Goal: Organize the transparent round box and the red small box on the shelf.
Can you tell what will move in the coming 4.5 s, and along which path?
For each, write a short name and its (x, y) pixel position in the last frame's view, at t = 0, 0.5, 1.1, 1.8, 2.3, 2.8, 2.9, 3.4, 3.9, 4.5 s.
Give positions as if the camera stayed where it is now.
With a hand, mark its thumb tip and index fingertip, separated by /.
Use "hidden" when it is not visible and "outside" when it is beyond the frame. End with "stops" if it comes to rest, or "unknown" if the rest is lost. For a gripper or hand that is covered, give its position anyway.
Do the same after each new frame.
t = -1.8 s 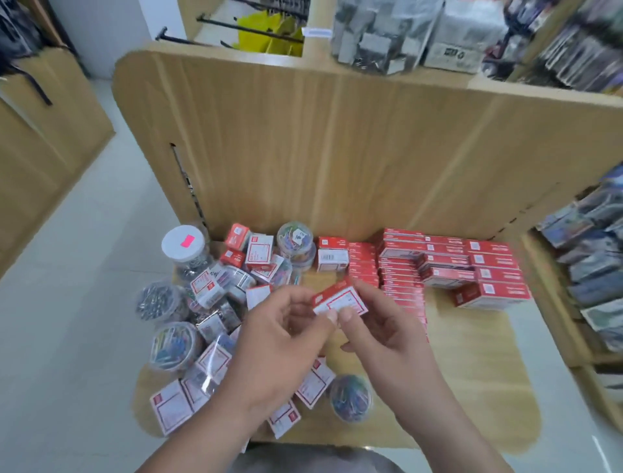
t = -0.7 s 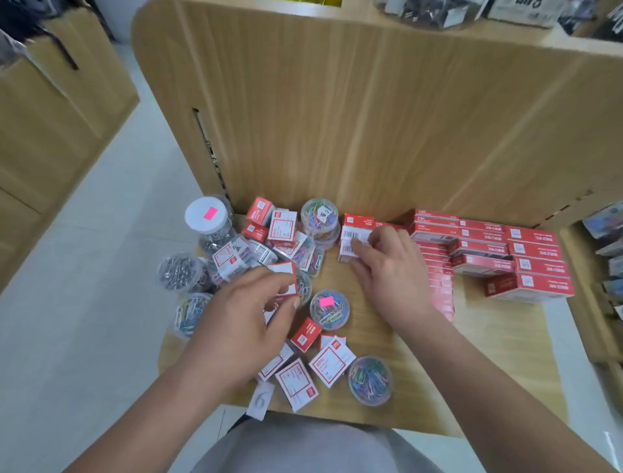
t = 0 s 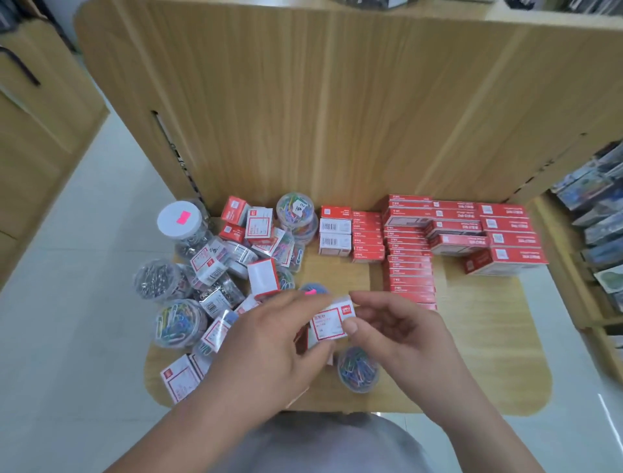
small red and white box: (331, 321) (334, 263) (333, 257) hidden hidden hidden hidden (333, 257) stops
small red and white box: (264, 278) (264, 278) (260, 278) (317, 257) (337, 263) (340, 266) (339, 270) (346, 273) (332, 273) (333, 274)
left hand: (333, 340)/(337, 301) (265, 292)/(270, 264) (271, 298)/(251, 272) (328, 290)/(322, 231) (327, 287)/(335, 247) (335, 287)/(335, 243) (330, 285)/(336, 249) (273, 277)/(279, 249) (258, 303)/(265, 281) (323, 377)/(311, 345)
right hand: (353, 325)/(352, 298) (350, 274)/(343, 254) (340, 270)/(343, 251) (325, 263)/(333, 230) (358, 267)/(345, 240) (350, 273)/(351, 249) (351, 281)/(350, 257) (352, 278)/(351, 260) (339, 285)/(340, 274) (355, 339)/(353, 329)

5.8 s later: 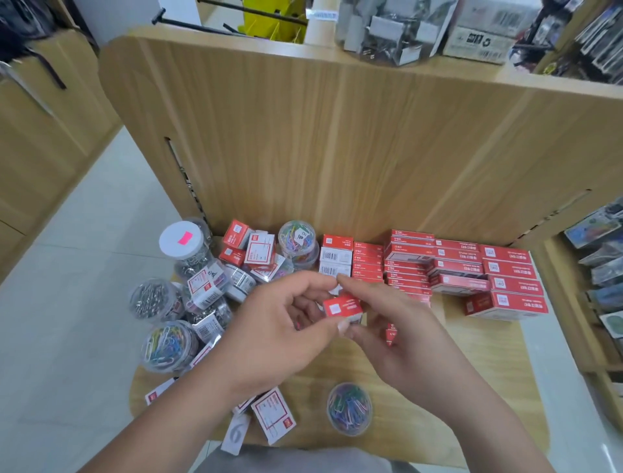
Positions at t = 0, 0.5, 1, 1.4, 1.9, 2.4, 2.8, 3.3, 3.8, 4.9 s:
small red and white box: (343, 308) (338, 273) (337, 236) stops
small red and white box: (274, 414) (274, 414) (274, 414) (274, 414) (274, 414) (271, 412) (280, 402) (288, 377) (341, 319) (339, 246)
small red and white box: (247, 388) (247, 388) (247, 388) (247, 388) (247, 388) (247, 388) (247, 388) (251, 381) (263, 370) (334, 267)
left hand: (342, 321)/(340, 286) (325, 283)/(324, 263) (292, 258)/(294, 242) (286, 279)/(290, 266) (259, 358)/(266, 340) (244, 464)/(222, 449) (239, 445)/(219, 438) (259, 409)/(245, 376) (271, 385)/(263, 354) (318, 279)/(337, 255)
right hand: (347, 326)/(339, 279) (345, 282)/(345, 253) (349, 249)/(346, 238) (347, 244)/(354, 237) (304, 344)/(305, 334) (259, 446)/(290, 411) (276, 429)/(289, 408) (287, 395)/(288, 366) (346, 331)/(351, 295) (357, 264)/(352, 237)

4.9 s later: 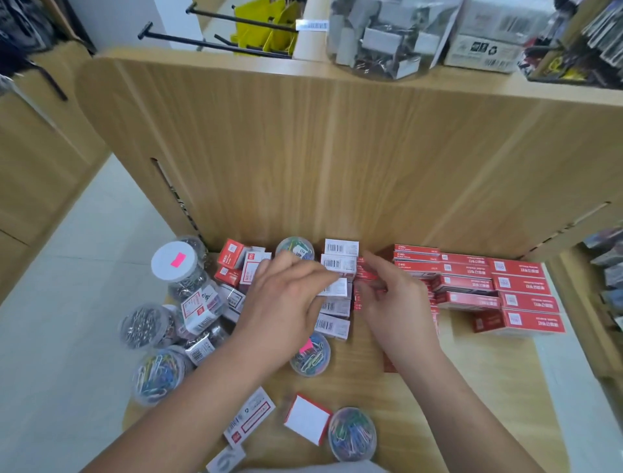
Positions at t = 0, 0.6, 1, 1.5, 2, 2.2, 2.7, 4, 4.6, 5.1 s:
clear round tub of colored paper clips with white label: (295, 249) (295, 249) (295, 249) (295, 249) (290, 254) (307, 258) (301, 251) (299, 256) stops
left hand: (318, 300)/(337, 275) (332, 292)/(318, 276) (321, 325)/(303, 326) (305, 347)/(292, 349) (254, 321)/(252, 309) (248, 321)/(244, 313) (242, 314)/(241, 303) (283, 348)/(283, 331) (305, 310)/(304, 301) (296, 314)/(305, 300)
right hand: (358, 284)/(352, 255) (352, 293)/(348, 291) (345, 317)/(368, 323) (331, 332)/(347, 323) (284, 281)/(294, 263) (302, 273)/(315, 267) (287, 258)/(304, 244) (351, 285)/(353, 264) (363, 295)/(342, 277) (353, 316)/(331, 282)

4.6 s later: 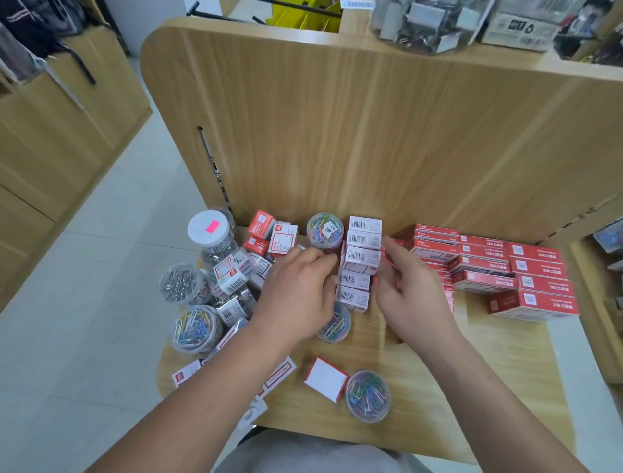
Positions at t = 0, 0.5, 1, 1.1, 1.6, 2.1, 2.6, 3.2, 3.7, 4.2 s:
small red and white box: (326, 379) (326, 379) (333, 382) (337, 386) (311, 389) hidden hidden (304, 391) stops
small red and white box: (187, 375) (187, 375) (187, 375) (187, 375) (187, 375) (196, 382) (219, 395) (251, 376) (321, 357) (359, 318)
small red and white box: hidden hidden (219, 375) (219, 375) (219, 375) (219, 375) (203, 382) (183, 393) (247, 366) (321, 315)
left hand: (328, 279)/(327, 272) (320, 283)/(328, 271) (322, 415)/(336, 390) (321, 405)/(333, 391) (305, 420)/(303, 394) (192, 417)/(172, 373) (178, 421)/(184, 376) (192, 416)/(171, 392) (253, 398)/(236, 351) (318, 324)/(323, 298)
right hand: (385, 267)/(366, 249) (374, 286)/(355, 253) (365, 366)/(361, 358) (354, 357)/(344, 338) (329, 378)/(318, 356) (236, 379)/(238, 371) (207, 398)/(204, 362) (239, 386)/(249, 363) (328, 361)/(335, 344) (365, 331)/(368, 313)

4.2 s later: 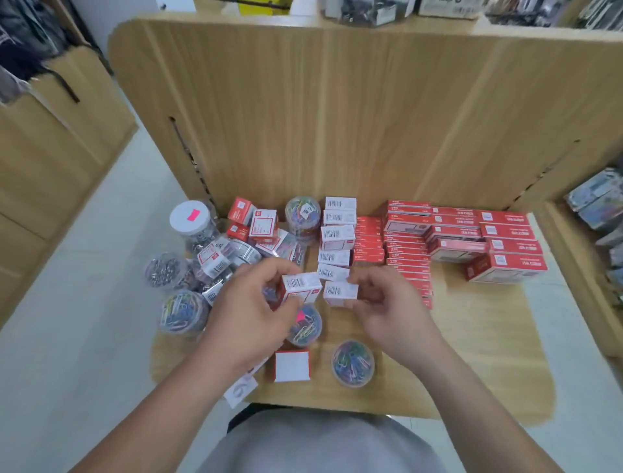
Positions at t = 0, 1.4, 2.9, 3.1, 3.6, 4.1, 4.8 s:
small red and white box: (292, 366) (292, 366) (276, 356) (267, 341) (340, 323) (335, 310) (331, 309)
small red and white box: (301, 287) (336, 248) stops
flat red and white staple box: hidden (386, 338) (386, 338) (386, 338) (405, 328) (403, 311) (407, 310)
clear round tub of colored paper clips: (353, 364) (353, 364) (333, 366) (321, 359) stops
left hand: (298, 297)/(300, 270) (320, 269)/(306, 271) (272, 375)/(278, 338) (260, 353)/(268, 323) (345, 329)/(343, 320) (330, 317)/(329, 286) (321, 319)/(326, 295)
right hand: (347, 303)/(347, 284) (355, 265)/(354, 261) (313, 375)/(324, 351) (302, 368)/(312, 348) (414, 339)/(422, 330) (411, 319)/(415, 320) (433, 327)/(445, 308)

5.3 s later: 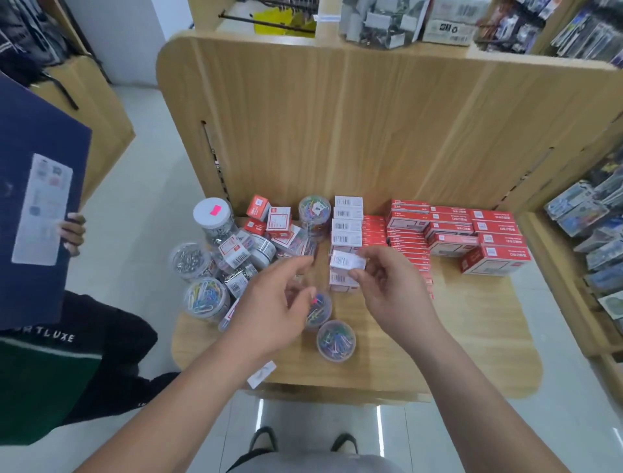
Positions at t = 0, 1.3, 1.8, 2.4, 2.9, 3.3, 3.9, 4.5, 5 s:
flat red and white staple box: (279, 342) (279, 342) (277, 335) (287, 336) (304, 321) (361, 308) (416, 306) (407, 304) (403, 300)
left hand: (310, 288)/(315, 259) (295, 268)/(304, 258) (225, 337)/(233, 294) (213, 343)/(224, 312) (259, 325)/(272, 280) (339, 308)/(357, 297) (390, 305)/(396, 302) (355, 303)/(360, 295) (337, 301)/(343, 296)
right hand: (355, 271)/(357, 255) (313, 302)/(316, 293) (252, 345)/(272, 330) (269, 362)/(272, 351) (314, 309)/(311, 292) (375, 329)/(381, 294) (427, 315)/(441, 303) (406, 307)/(439, 287) (384, 305)/(423, 280)

